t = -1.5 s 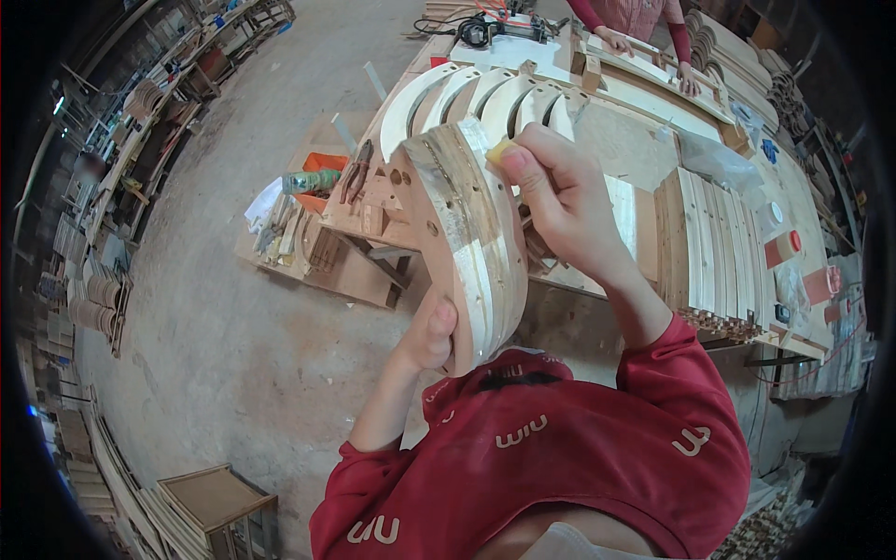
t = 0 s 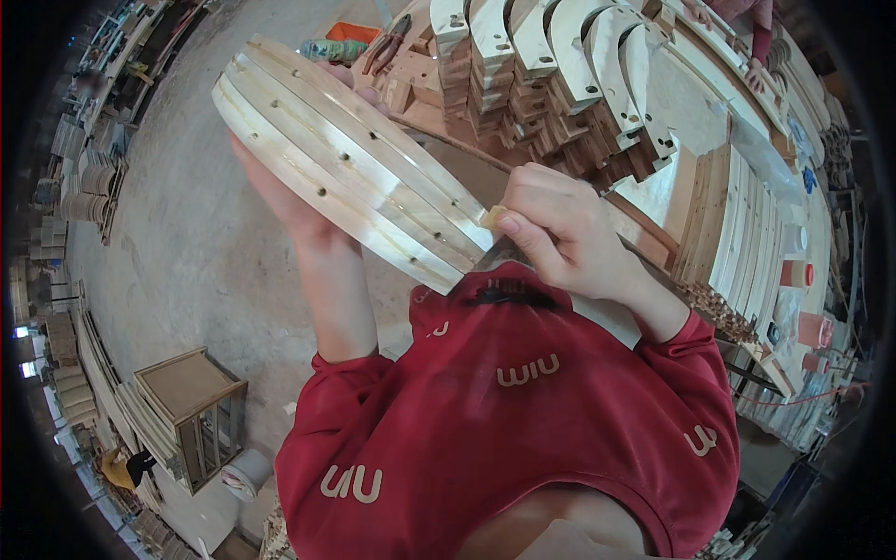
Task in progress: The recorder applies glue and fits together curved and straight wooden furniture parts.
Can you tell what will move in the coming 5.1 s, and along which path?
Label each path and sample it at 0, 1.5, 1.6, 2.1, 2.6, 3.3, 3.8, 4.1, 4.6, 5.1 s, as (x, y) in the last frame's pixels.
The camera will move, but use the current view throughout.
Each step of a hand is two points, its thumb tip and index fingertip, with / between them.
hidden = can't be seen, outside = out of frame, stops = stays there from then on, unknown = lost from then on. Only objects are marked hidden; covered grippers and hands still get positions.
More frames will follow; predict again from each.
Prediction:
bundle of curved wooden pieces: (350, 165) (347, 182) (328, 180) (296, 187) (467, 238) (535, 250) (546, 255) (545, 258) (544, 250) (544, 244)
yellow glue bag: (496, 218) (640, 67) (626, 62) (618, 72) stops
brass screw: hidden hidden hidden hidden hidden (667, 159) (648, 220) (614, 225) stops
left hand: (245, 112)/(324, 65) (260, 141)/(311, 104) (245, 159)/(289, 115) (306, 210)/(288, 194) (480, 283)/(457, 221) (546, 286)/(534, 233) (555, 279)/(555, 230) (559, 284)/(559, 236) (560, 277)/(559, 231) (561, 275)/(564, 226)
right hand: (498, 223)/(518, 227) (622, 59)/(629, 50) (606, 57)/(612, 44) (648, 152)/(654, 146) (612, 160)/(613, 149) (667, 168)/(663, 167) (646, 228)/(643, 220) (613, 237)/(614, 223) (612, 235)/(609, 220) (616, 230)/(611, 219)

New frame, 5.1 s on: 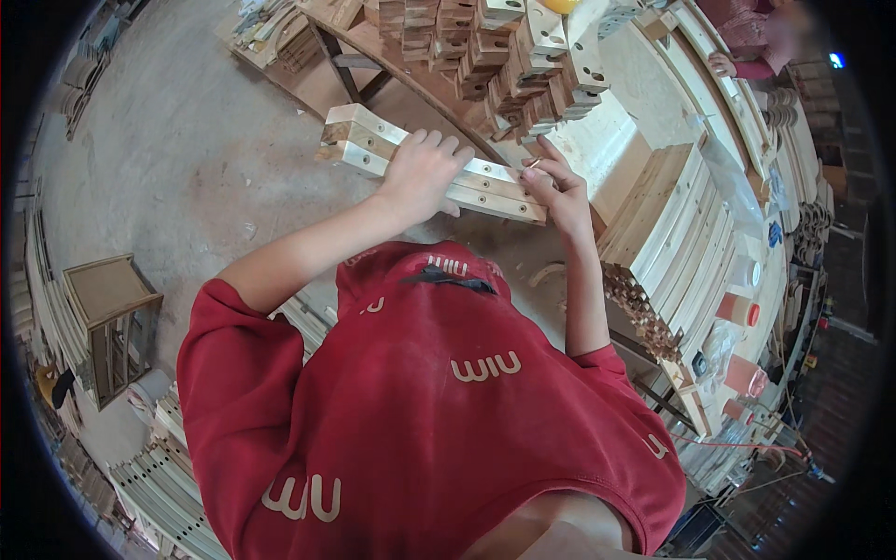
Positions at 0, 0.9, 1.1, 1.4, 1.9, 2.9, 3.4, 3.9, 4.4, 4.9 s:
brass screw: (532, 165) (529, 169) (517, 175) (512, 173) (497, 172) hidden hidden hidden hidden (504, 179)
brass screw: hidden hidden hidden hidden hidden (521, 153) (491, 164) (482, 163) (479, 168) (470, 173)
left hand: (450, 209)/(464, 155) (447, 208)/(461, 155) (445, 208)/(462, 155) (438, 210)/(450, 157) (433, 215)/(439, 157) (443, 198)/(456, 149) (448, 206)/(462, 157) (446, 205)/(463, 155) (443, 208)/(460, 156) (435, 213)/(450, 161)
right hand: (526, 175)/(524, 163) (527, 173)/(531, 157) (536, 160)/(536, 155) (573, 133)/(577, 134) (552, 107)/(560, 112) (525, 163)/(528, 148) (502, 169)/(506, 155) (500, 161)/(510, 156) (522, 154)/(533, 143) (539, 144)/(546, 135)

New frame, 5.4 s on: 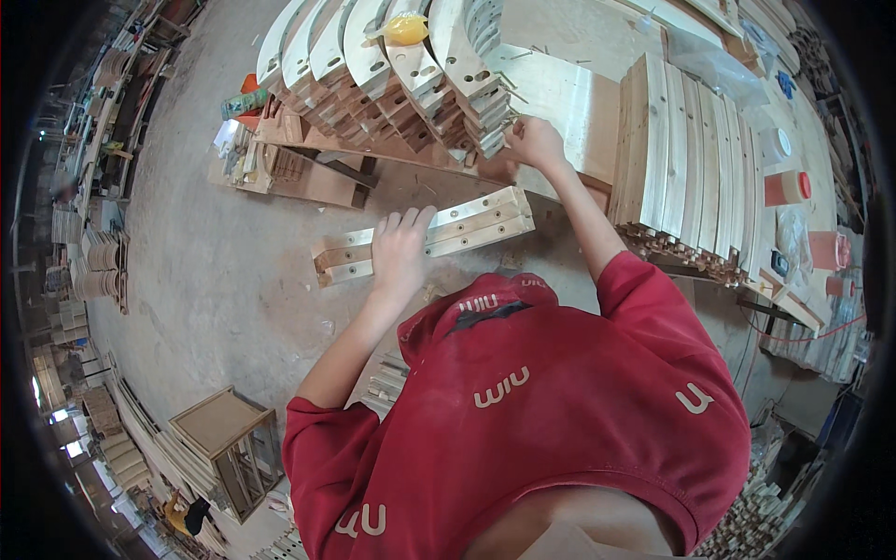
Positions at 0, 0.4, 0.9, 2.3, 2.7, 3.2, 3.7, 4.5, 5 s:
bundle of curved wooden pieces: (424, 238) (433, 236) (449, 226) (429, 235) stops
brass screw: hidden (522, 128) (449, 199) hidden hidden hidden hidden hidden hidden
brass screw: hidden hidden hidden hidden hidden hidden (519, 116) (446, 216) (437, 224)
left hand: (444, 259)/(432, 213) (451, 259)/(437, 205) (471, 249)/(443, 176) (453, 257)/(434, 203) (448, 260)/(431, 210) (452, 257)/(437, 208) (451, 257)/(439, 207) (461, 256)/(441, 195) (457, 258)/(436, 198)
right hand: (512, 140)/(519, 133) (528, 135)/(532, 130) (460, 200)/(460, 189) (533, 120)/(539, 119) (515, 116)/(530, 110) (505, 112)/(515, 111) (521, 113)/(529, 115) (453, 216)/(455, 204) (446, 221)/(443, 209)

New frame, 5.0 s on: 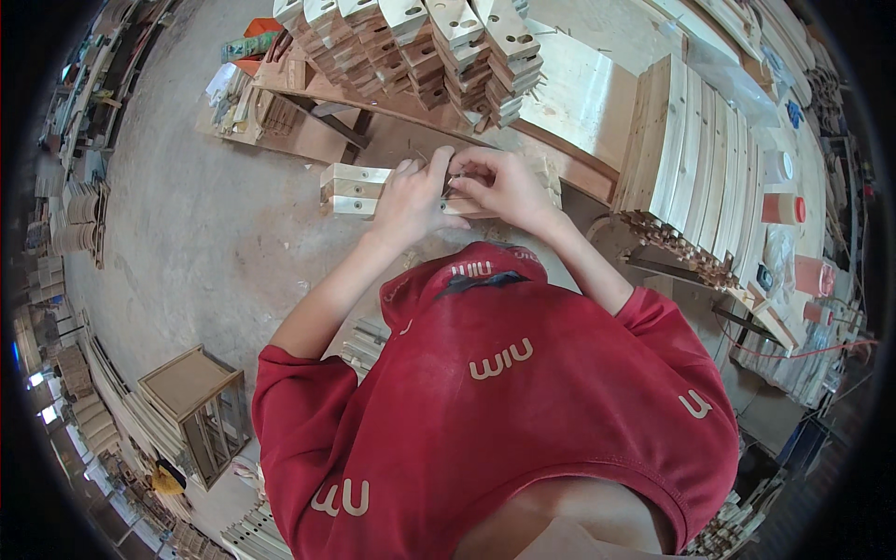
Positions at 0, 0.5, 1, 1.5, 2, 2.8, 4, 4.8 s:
brass screw: (448, 182) (455, 178) (444, 185) (479, 180) (477, 185) (469, 195) (476, 184) (464, 188)
brass screw: hidden hidden hidden hidden hidden (527, 84) (515, 175) (505, 178)
right hand: (459, 181)/(456, 167) (471, 172)/(469, 157) (454, 184)/(455, 170) (488, 173)/(488, 160) (488, 166)/(491, 154) (520, 93)/(535, 95) (522, 174)/(529, 164) (531, 78)/(541, 72)

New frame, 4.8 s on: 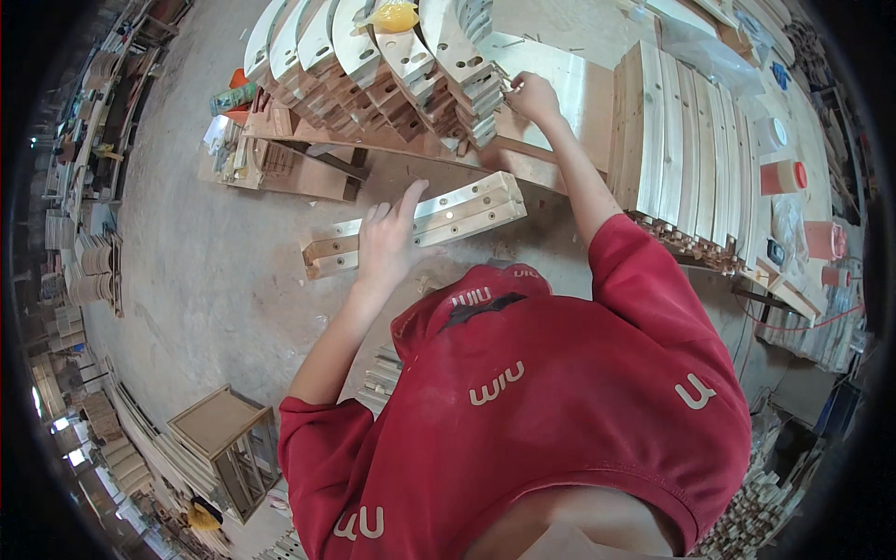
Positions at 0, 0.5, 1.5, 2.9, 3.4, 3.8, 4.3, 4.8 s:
brass screw: (510, 90) (533, 107) (426, 232) hidden hidden hidden hidden hidden
brass screw: hidden hidden hidden hidden (535, 127) (505, 170) (464, 222) (456, 226)
left hand: (437, 253)/(422, 185) (438, 248)/(425, 180) (437, 236)/(424, 164) (432, 256)/(426, 203) (434, 250)/(428, 201) stops
right hand: (504, 93)/(514, 84) (551, 99)/(536, 94) (432, 229)/(431, 225) (509, 113)/(518, 113) (538, 129)/(539, 121) (515, 165)/(511, 161) (476, 228)/(465, 215) (460, 220)/(458, 201)

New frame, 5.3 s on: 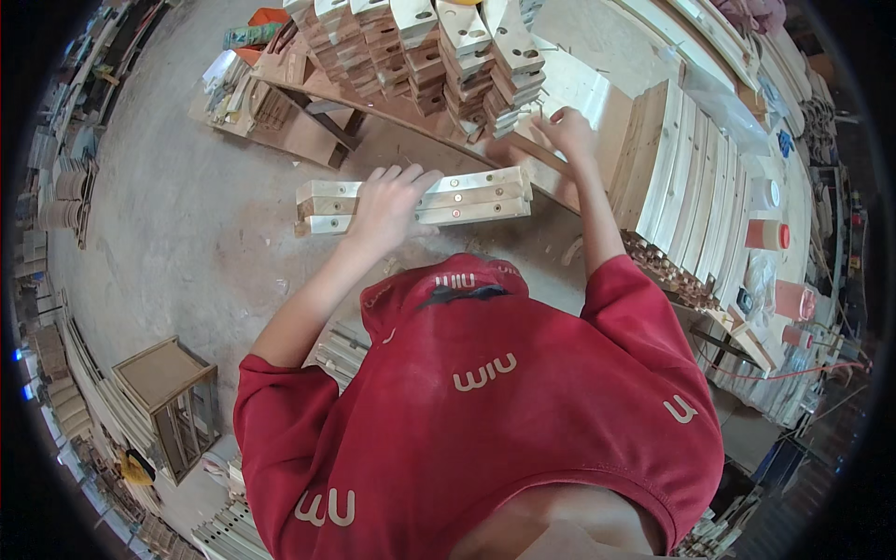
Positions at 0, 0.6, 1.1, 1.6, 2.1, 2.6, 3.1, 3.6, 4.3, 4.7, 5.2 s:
bundle of curved wooden pieces: (416, 202) (421, 199) (421, 196) (418, 199) (438, 197) (444, 197) (421, 212) (424, 214) (424, 223) stops
brass screw: (542, 116) (528, 193) (504, 203) (501, 209) hidden hidden hidden hidden hidden hidden hidden
brass screw: hidden hidden hidden hidden hidden hidden hidden (548, 114) (403, 201) (387, 214) (394, 205)
left hand: (428, 230)/(436, 176) (432, 226)/(442, 174) (432, 225)/(444, 171) (431, 227)/(442, 172) (456, 223)/(463, 179) (476, 211)/(481, 180) (454, 234)/(453, 195) (460, 232)/(458, 193) (457, 224)/(466, 197) (457, 224)/(459, 199) (461, 232)/(462, 197)
right hand: (537, 120)/(552, 124) (535, 182)/(541, 178) (503, 212)/(509, 199) (502, 210)/(495, 165) (499, 209)/(481, 142) (504, 215)/(491, 148) (543, 108)/(557, 102) (555, 123)/(559, 123) (414, 198)/(421, 188) (396, 211)/(406, 198) (400, 199)/(406, 186)

